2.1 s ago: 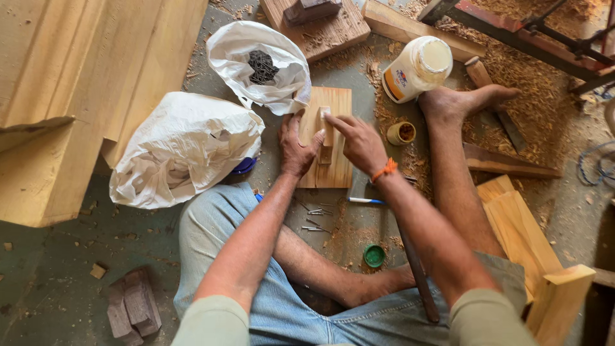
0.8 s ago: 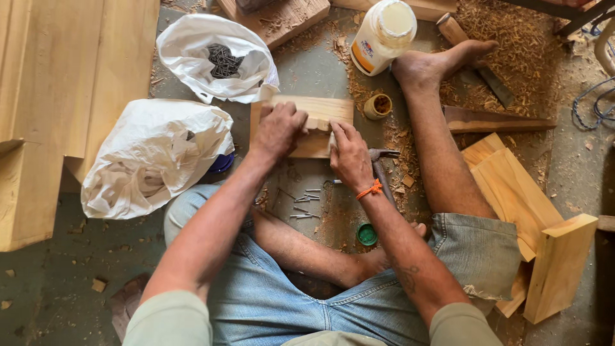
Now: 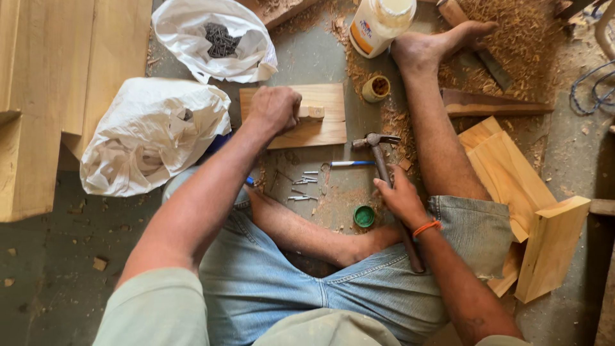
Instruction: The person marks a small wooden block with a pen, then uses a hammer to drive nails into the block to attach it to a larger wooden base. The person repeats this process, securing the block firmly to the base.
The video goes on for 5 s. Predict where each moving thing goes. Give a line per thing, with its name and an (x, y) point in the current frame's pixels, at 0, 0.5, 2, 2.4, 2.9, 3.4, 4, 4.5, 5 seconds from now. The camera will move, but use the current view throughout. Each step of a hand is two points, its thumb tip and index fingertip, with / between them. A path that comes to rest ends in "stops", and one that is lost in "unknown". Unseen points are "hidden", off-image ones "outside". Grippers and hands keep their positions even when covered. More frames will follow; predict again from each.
light wooden base with handle block: (294, 115) (295, 116) (298, 103) stops
claw hammer: (391, 194) (344, 151) (408, 213) (414, 217) (404, 201) (392, 193) (392, 194) (305, 180) hidden
thin metal nail: hidden hidden (293, 175) (302, 138) (301, 110) (300, 110) (293, 85) (300, 91) (299, 94)
left hand: (294, 118)/(290, 116) (294, 103)/(296, 98) (291, 156)/(291, 158) (295, 143)/(295, 139) (300, 111)/(299, 108) (301, 110)/(296, 110) (294, 92)/(294, 86) (296, 93)/(301, 87) (295, 97)/(303, 92)
right hand: (374, 174)/(385, 158) (348, 144)/(359, 112) (383, 170)/(388, 158) (377, 170)/(385, 156) (374, 169)/(385, 154) (372, 168)/(383, 154) (381, 164)/(378, 160) (365, 137)/(390, 97) (342, 133)/(352, 96)

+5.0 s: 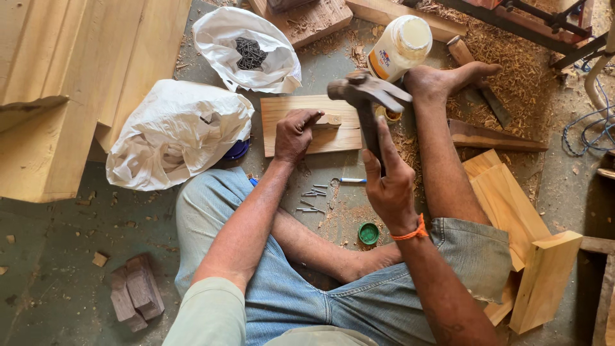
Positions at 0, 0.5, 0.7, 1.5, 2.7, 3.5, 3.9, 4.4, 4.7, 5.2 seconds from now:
claw hammer: (372, 137) (539, 147) (351, 130) (483, 121) (347, 139) (481, 158) (447, 139) (463, 158) (362, 155) (364, 261)
left hand: (314, 118)/(321, 114) (315, 130)/(310, 111) (314, 126)/(309, 113) (311, 123)/(309, 109) (310, 121)/(310, 107) (305, 125)/(306, 110) (304, 124)/(307, 107) (308, 125)/(310, 109) (307, 125)/(309, 111) (307, 131)/(310, 116)
right hand: (361, 153)/(374, 120) (491, 157)/(454, 167) (364, 142)/(373, 123) (404, 145)/(421, 111) (359, 146)/(365, 126) (378, 155)/(377, 148) (385, 152)/(385, 151) (380, 156)/(388, 148) (360, 173)/(370, 149) (362, 246)/(376, 220)

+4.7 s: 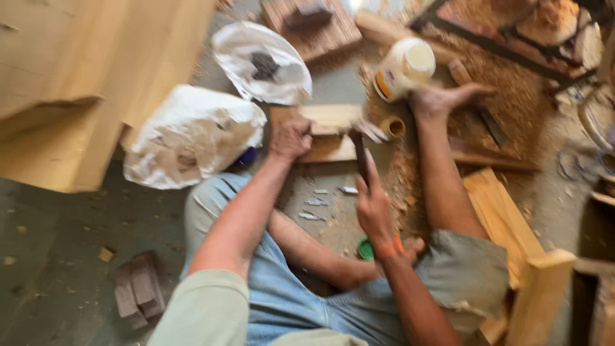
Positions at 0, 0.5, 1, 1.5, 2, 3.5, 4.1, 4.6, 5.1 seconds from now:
light wooden base with handle block: (318, 133) (322, 135) (338, 156) (335, 202) (383, 231) (364, 179) stops
claw hammer: (363, 168) (362, 273) (370, 293) stops
left hand: (312, 136)/(315, 123) (312, 141)/(315, 128) (325, 162)/(327, 166) (325, 214)/(338, 215) (355, 217)/(343, 195) (352, 157)/(352, 160) stops
right hand: (362, 184)/(372, 162) (361, 256)/(374, 232) (387, 243)/(397, 223) (395, 250)/(405, 231) (387, 243)/(419, 213) (399, 151)/(387, 129) (403, 156)/(385, 132) (399, 151)/(380, 133) (397, 161)/(374, 148)

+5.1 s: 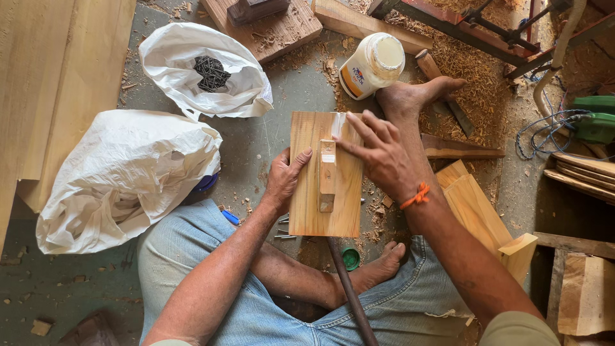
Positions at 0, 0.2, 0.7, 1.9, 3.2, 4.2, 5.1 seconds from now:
light wooden base with handle block: (326, 174) (326, 174) (328, 178) (333, 176) (342, 158) (324, 137) (284, 138)
left hand: (309, 152)/(311, 152) (308, 153)/(310, 152) (313, 156)/(313, 156) (324, 166)/(321, 160) (324, 171)/(314, 157) (305, 158)/(287, 136) (254, 156)/(255, 144)
right hand: (360, 150)/(335, 139) (369, 149)/(339, 139) (374, 141)/(341, 124) (391, 122)/(372, 104) (400, 161)/(390, 127) (379, 215)/(381, 211) (373, 218)/(365, 220)

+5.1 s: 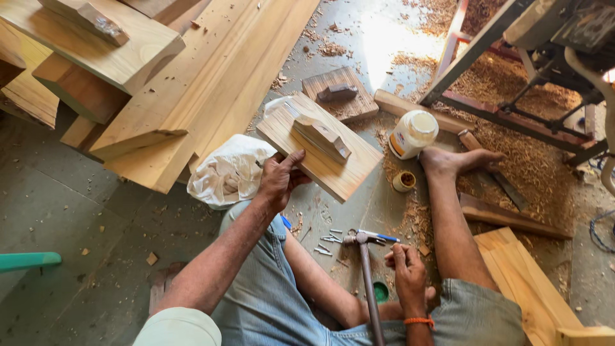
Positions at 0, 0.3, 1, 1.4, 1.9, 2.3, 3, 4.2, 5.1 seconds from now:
light wooden base with handle block: (320, 146) (304, 46) outside outside outside hidden hidden hidden hidden
claw hammer: (369, 288) (369, 288) (369, 288) (369, 288) (369, 288) (369, 288) (369, 288) (369, 288) (353, 247)
thin metal nail: hidden hidden hidden hidden hidden hidden (296, 208) (296, 208) (336, 140)
left hand: (299, 150)/(303, 149) (290, 55)/(293, 56) outside outside outside unknown
right hand: (397, 246)/(392, 250) (436, 177)/(437, 175) (474, 114)/(463, 120) (473, 111)/(470, 115) (385, 184)/(394, 178) (366, 220)/(369, 211) (385, 223)/(391, 214) (372, 216)/(371, 223) (351, 235)/(349, 229)

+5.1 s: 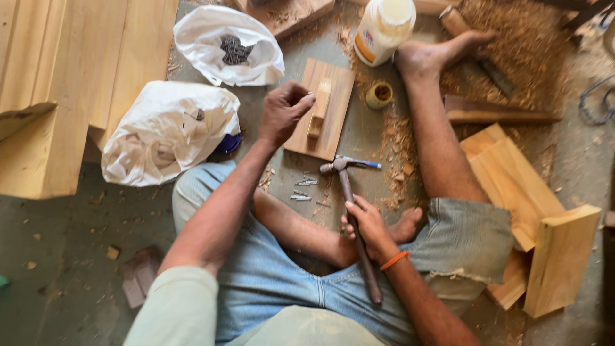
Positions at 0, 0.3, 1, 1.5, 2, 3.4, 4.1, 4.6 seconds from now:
claw hammer: (355, 224) (381, 183) (355, 115) (375, 100) (364, 102) (404, 100) (364, 106) (374, 137)
thin metal nail: (313, 97) (320, 91) (319, 90) (322, 90) (329, 101) hidden hidden hidden
left hand: (310, 101)/(308, 104) (321, 91)/(318, 91) (322, 93)/(320, 89) (326, 98)/(320, 84) (332, 121)/(318, 84) (332, 124)/(316, 78) (332, 126)/(317, 82) (329, 121)/(314, 82)
right hand: (349, 205)/(346, 195) (374, 178)/(376, 158) (354, 125)/(364, 96) (369, 116)/(381, 85) (353, 116)/(358, 98) (359, 124)/(360, 124) (361, 125)/(363, 128) (367, 135)/(364, 144)

